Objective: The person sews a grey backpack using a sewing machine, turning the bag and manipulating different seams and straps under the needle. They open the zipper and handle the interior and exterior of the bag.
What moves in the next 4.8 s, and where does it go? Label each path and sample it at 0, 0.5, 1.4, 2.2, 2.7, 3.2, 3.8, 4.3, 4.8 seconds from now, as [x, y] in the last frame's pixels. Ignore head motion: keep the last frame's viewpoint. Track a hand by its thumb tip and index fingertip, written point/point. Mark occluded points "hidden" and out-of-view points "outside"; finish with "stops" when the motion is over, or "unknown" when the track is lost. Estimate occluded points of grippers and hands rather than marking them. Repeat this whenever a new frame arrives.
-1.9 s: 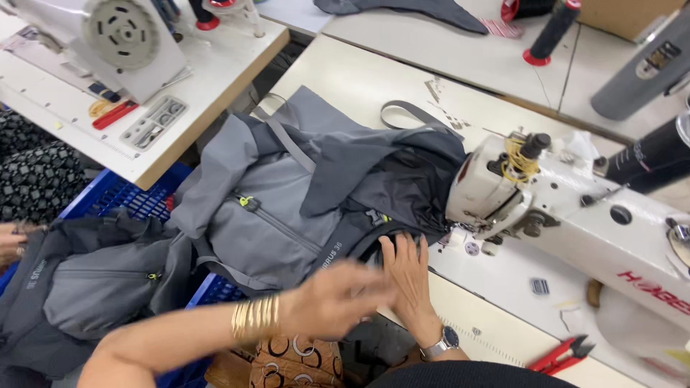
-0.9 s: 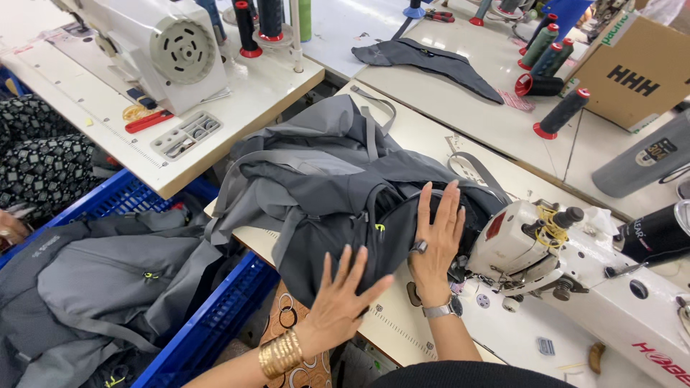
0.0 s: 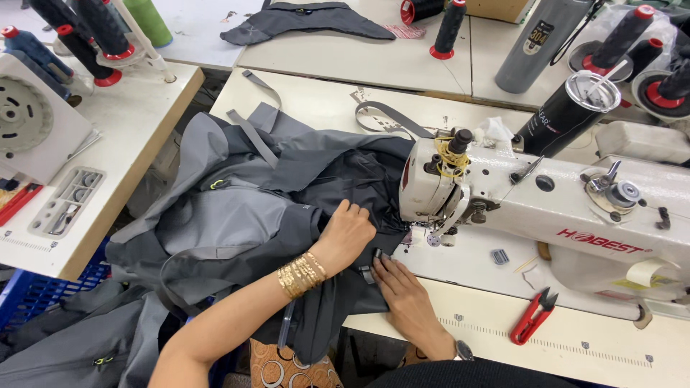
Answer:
grey backpack: [270, 216] [272, 221] [280, 229] [278, 223] [287, 226] [285, 224] stops
left hand: [361, 231]/[360, 236] [383, 257]/[400, 243] [393, 260]/[407, 239] [382, 258]/[405, 237] [381, 265]/[406, 246] [380, 264]/[407, 247] [387, 254]/[403, 244] [389, 251]/[397, 248] [391, 257]/[405, 239]
right hand: [381, 298]/[372, 272] [404, 302]/[382, 271] [425, 285]/[406, 269] [515, 287]/[503, 274] [619, 306]/[636, 310] [626, 306]/[644, 309] [417, 282]/[408, 265] [415, 277]/[402, 255] [416, 270]/[404, 251]

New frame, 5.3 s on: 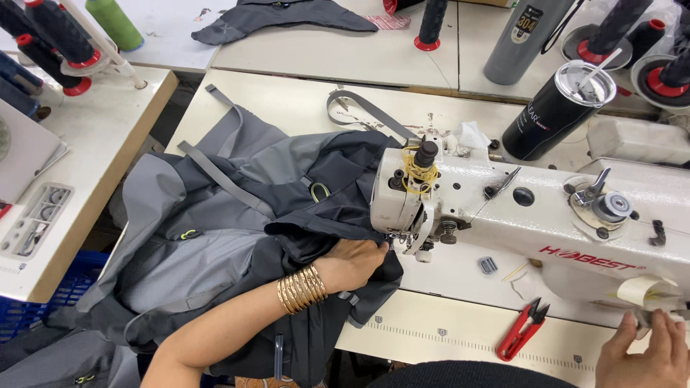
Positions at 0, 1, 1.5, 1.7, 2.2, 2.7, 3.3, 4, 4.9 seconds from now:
grey backpack: [253, 235] [257, 231] [250, 222] [247, 228] [253, 232] [265, 213] [260, 227] [257, 229] [272, 227]
left hand: [361, 263]/[386, 245] [356, 267]/[376, 247] [347, 263]/[375, 249] [358, 268]/[382, 249] [365, 274]/[386, 253] [345, 242]/[341, 239] [343, 315]/[360, 293] [338, 317]/[343, 322] [342, 296]/[369, 281]
right hand: [631, 310]/[643, 308] [543, 297]/[545, 301] [385, 300]/[368, 298] [390, 291]/[381, 283] [391, 287]/[382, 281] [363, 287]/[359, 282] [366, 331]/[353, 317] [361, 326]/[354, 316] [375, 312]/[363, 302]

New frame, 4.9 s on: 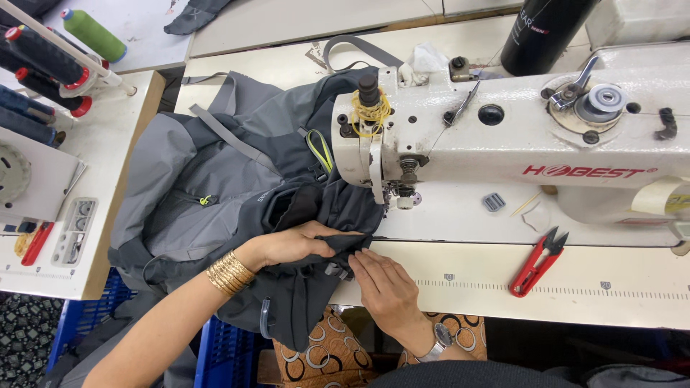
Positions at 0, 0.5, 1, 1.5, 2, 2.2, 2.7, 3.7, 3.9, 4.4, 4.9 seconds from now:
grey backpack: [248, 199] [250, 199] [245, 206] [241, 210] [239, 214] [235, 210] [237, 209] [241, 208] [237, 210] [234, 215] [231, 219]
left hand: [333, 255]/[361, 237] [331, 253]/[361, 236] [362, 227]/[371, 211] [360, 233]/[383, 207] [357, 228]/[382, 207] [357, 228]/[382, 204] [359, 237]/[383, 210] [354, 232]/[386, 213] [354, 232]/[386, 212] [358, 228]/[374, 207] [362, 232]/[382, 206]
right hand: [363, 265]/[351, 257] [361, 263]/[352, 256] [386, 244]/[375, 234] [386, 244]/[373, 233] [376, 250]/[366, 228] [510, 238]/[509, 222] [627, 241]/[656, 238] [635, 239]/[661, 237] [640, 235]/[672, 234] [389, 242]/[376, 238] [380, 244]/[371, 242]

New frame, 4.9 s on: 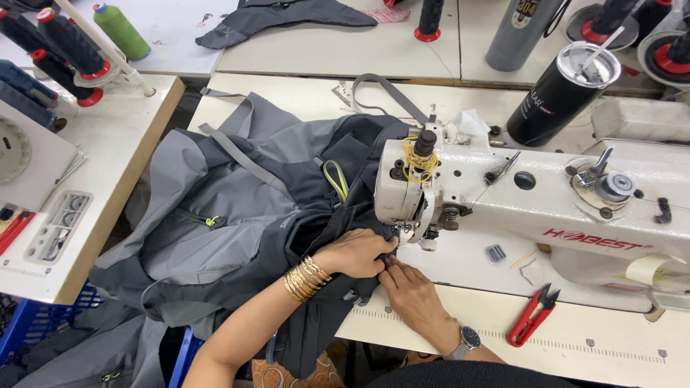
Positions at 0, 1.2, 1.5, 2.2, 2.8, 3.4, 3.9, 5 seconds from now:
grey backpack: [250, 232] [262, 212] [256, 219] [248, 230] [244, 230] [259, 241] [260, 249] [265, 248]
left hand: [378, 262]/[397, 239] [379, 263]/[401, 244] [376, 260]/[402, 241] [340, 293]/[332, 293] [321, 313]/[337, 282] [362, 324]/[358, 339] [378, 290]/[379, 280] [370, 307]/[386, 273]
right hand: [391, 275]/[384, 273] [615, 294]/[638, 301] [628, 302]/[658, 299] [419, 319]/[431, 293] [354, 329]/[368, 290] outside/[328, 379] [389, 319]/[375, 303] [387, 319]/[383, 308]

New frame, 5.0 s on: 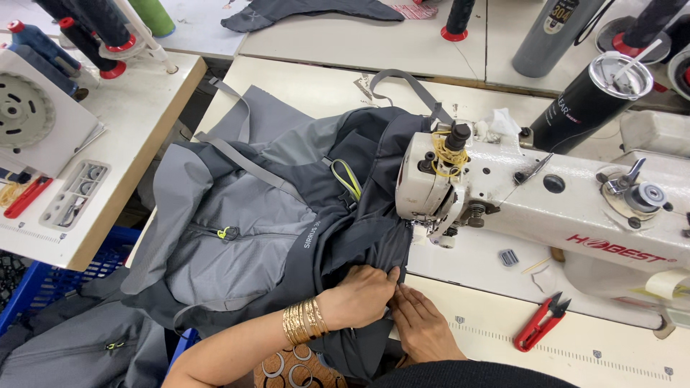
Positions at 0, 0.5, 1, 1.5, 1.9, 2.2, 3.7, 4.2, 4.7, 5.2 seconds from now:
grey backpack: [280, 232] [275, 226] [276, 226] [284, 222] [287, 218] [294, 218] [286, 228] [286, 225] [287, 194] [277, 208]
left hand: [380, 299]/[397, 268] [381, 271]/[401, 247] [391, 261]/[396, 253] [390, 265]/[398, 261] [396, 262]/[403, 251] [398, 259]/[402, 256] [386, 276]/[390, 277] [396, 263]/[404, 250] [358, 238]/[348, 225] [357, 196]/[347, 207]
right hand: [396, 312]/[393, 301] [397, 300]/[390, 285] [400, 289]/[393, 277] [409, 296]/[403, 281] [656, 316]/[683, 312] [636, 316]/[652, 320] [405, 298]/[394, 283] [409, 286]/[398, 270] [377, 295]/[362, 264] [397, 286]/[377, 256]

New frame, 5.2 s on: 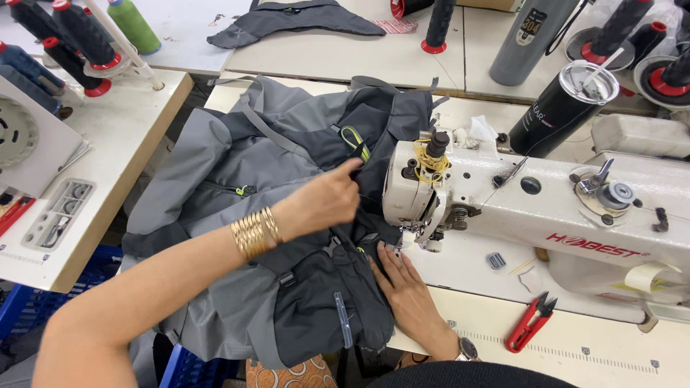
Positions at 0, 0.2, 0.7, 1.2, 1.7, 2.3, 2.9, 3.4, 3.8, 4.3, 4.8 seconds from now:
grey backpack: [270, 216] [271, 215] [272, 225] [275, 227] [277, 226] [278, 223] [277, 225] [281, 218] [285, 217] [290, 215] [287, 222]
left hand: [349, 200]/[339, 211] [348, 284]/[336, 277] [372, 264]/[367, 268] [378, 256]/[375, 261] [382, 256]/[388, 243] [376, 245]/[386, 242] [377, 245]/[380, 247] [379, 240]/[389, 234] [381, 238]/[393, 232] [384, 243]/[396, 237] [378, 242]/[387, 238]
right hand: [391, 288]/[370, 259] [395, 294]/[379, 273] [396, 292]/[380, 267] [406, 287]/[386, 261] [404, 300]/[385, 273] [400, 289]/[384, 261] [410, 287]/[388, 265] [443, 286]/[435, 256] [622, 299]/[639, 298] [617, 298]/[634, 302] [442, 301]/[444, 267]

